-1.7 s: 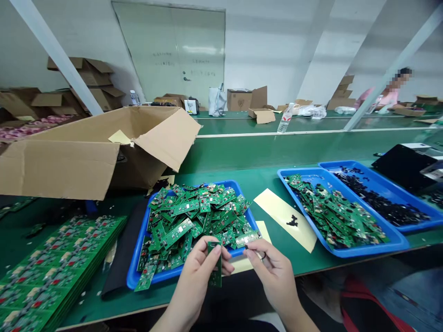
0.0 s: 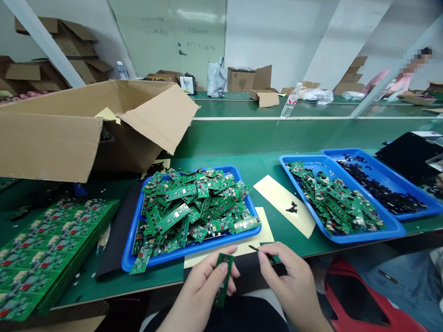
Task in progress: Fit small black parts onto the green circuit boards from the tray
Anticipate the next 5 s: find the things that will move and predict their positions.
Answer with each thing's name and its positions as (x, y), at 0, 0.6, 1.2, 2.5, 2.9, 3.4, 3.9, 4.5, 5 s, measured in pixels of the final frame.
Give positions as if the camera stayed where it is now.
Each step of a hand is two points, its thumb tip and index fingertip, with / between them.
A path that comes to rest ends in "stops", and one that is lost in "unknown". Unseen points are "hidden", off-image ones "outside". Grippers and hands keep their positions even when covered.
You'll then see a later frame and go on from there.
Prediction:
small green circuit board: (222, 279) (221, 285) (221, 284) (223, 267) (231, 270) (229, 257) (229, 263) (225, 266) (221, 258)
short black adhesive strip: (255, 249) (227, 259) (226, 256) (229, 256) (230, 258) (231, 261) (232, 265) (227, 265) (225, 252)
left hand: (229, 258)/(237, 253) (225, 263)/(234, 244) (222, 258)/(234, 246) (221, 261)/(237, 262) (232, 266)/(234, 301) (227, 268)/(241, 243) (216, 267)/(226, 248) (226, 272)/(225, 247) (220, 263)/(221, 233)
right hand: (265, 254)/(260, 260) (236, 266)/(230, 274) (236, 265)/(227, 270) (242, 257)/(232, 258) (245, 261)/(231, 261) (277, 242)/(263, 228) (236, 282)/(229, 264) (231, 266)/(231, 266) (232, 255)/(228, 262)

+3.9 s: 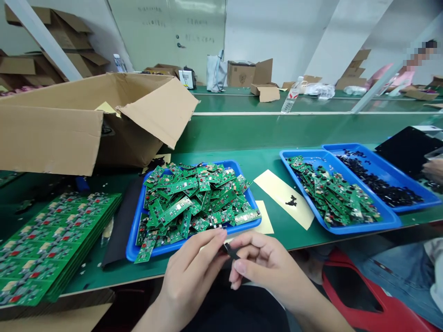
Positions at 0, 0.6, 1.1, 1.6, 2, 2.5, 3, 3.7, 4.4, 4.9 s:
small green circuit board: (230, 251) (226, 253) (222, 246) (221, 249) (226, 251) (230, 248) (233, 245) (239, 256) (237, 257) (239, 260)
short black adhesive strip: (233, 252) (228, 252) (226, 240) (229, 240) (231, 240) hidden hidden (244, 255) stops
left hand: (217, 255)/(226, 237) (227, 259)/(226, 235) (221, 251)/(222, 223) (215, 238)/(224, 223) (227, 241)/(240, 244) (237, 245)/(246, 264) (234, 255)/(239, 231) (236, 260)/(235, 246) (240, 268)/(238, 246) (242, 274)/(240, 245)
right hand: (236, 266)/(230, 251) (232, 252)/(232, 253) (233, 243)/(228, 250) (233, 241)/(227, 243) (245, 238)/(233, 239) (245, 241)/(231, 243) (268, 230)/(256, 228) (246, 258)/(252, 271) (239, 262)/(248, 266) (240, 258)/(255, 260)

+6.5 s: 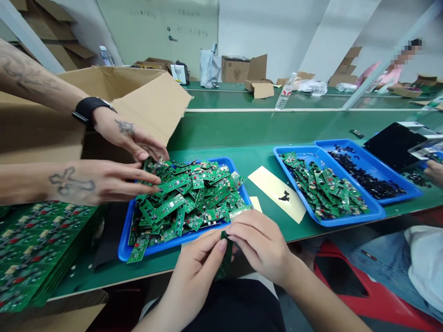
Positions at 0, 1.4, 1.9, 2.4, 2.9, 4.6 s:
left hand: (230, 242)/(243, 245) (193, 267)/(179, 261) (193, 263)/(185, 259) (198, 268)/(196, 268) (197, 268)/(194, 271) (220, 269)/(215, 248)
right hand: (237, 233)/(226, 238) (327, 174)/(335, 176) (218, 261)/(205, 257) (202, 258)/(191, 258) (208, 259)/(201, 266) (363, 244)/(371, 244)

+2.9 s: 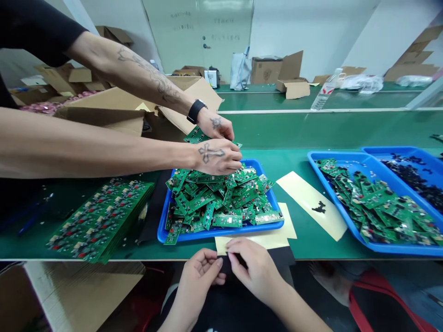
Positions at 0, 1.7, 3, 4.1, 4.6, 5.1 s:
small green circuit board: hidden hidden (257, 239) (245, 251) (251, 252) (252, 245)
long black adhesive strip: hidden (426, 287) (283, 252) (259, 244) (257, 238) hidden
left hand: (223, 259)/(220, 261) (243, 266)/(240, 245) (247, 248)/(263, 236) (257, 240)/(255, 225) (259, 240)/(263, 234) (256, 238)/(261, 237)
right hand: (235, 253)/(228, 258) (439, 277)/outside (285, 247)/(286, 230) (269, 247)/(260, 247) (264, 244)/(256, 244) (264, 243)/(255, 245)

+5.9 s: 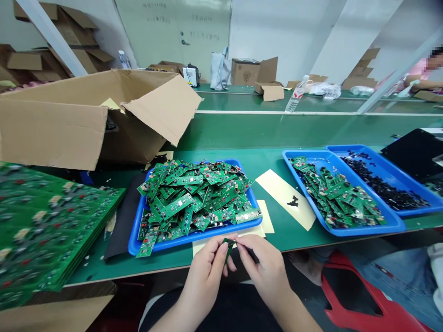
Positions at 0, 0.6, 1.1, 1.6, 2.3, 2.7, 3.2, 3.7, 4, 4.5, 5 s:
small green circuit board: (228, 250) (229, 260) (228, 260) (231, 257) (227, 255) (222, 245) (222, 256) (222, 250) (223, 251) (229, 257) (225, 246)
long black adhesive strip: hidden hidden (232, 251) (239, 243) (247, 230) (244, 237) (240, 247) (234, 260) (235, 263) (232, 257) (231, 239)
left hand: (228, 245)/(237, 244) (234, 250)/(235, 279) (233, 251)/(234, 281) (234, 248)/(236, 273) (224, 267)/(238, 240) (212, 247)/(222, 232) (216, 251)/(219, 245) (214, 255)/(222, 254) (215, 256)/(222, 257) (224, 261)/(228, 249) (217, 248)/(230, 233)
right hand: (244, 246)/(233, 245) (242, 250)/(233, 255) (243, 248)/(235, 253) (240, 249)/(232, 252) (340, 264)/(323, 250) (247, 277)/(241, 266) (242, 266)/(231, 249) (242, 269)/(245, 284) (240, 268)/(248, 282) (232, 257)/(239, 265) (238, 245)/(239, 227)

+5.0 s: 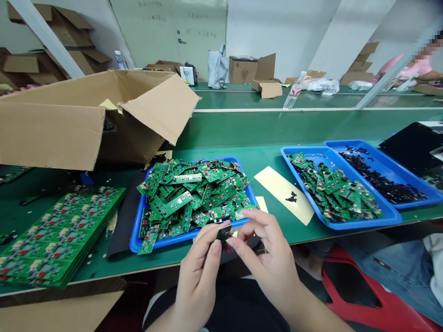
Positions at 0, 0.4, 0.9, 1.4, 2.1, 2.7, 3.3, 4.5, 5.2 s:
small green circuit board: (224, 240) (223, 244) (227, 244) (227, 237) (229, 247) (231, 256) (230, 265) (239, 231) (238, 239)
long black adhesive strip: (228, 233) (233, 232) (237, 231) (251, 234) (235, 246) (238, 250) (236, 264) hidden hidden
left hand: (216, 242)/(228, 227) (219, 241)/(234, 242) (227, 242)/(242, 249) (218, 245)/(231, 227) (216, 245)/(226, 245) (216, 258)/(231, 257) (235, 264)/(231, 256) (231, 252)/(234, 225) (230, 245)/(243, 229)
right hand: (235, 239)/(237, 221) (247, 228)/(239, 234) (245, 238)/(232, 244) unknown

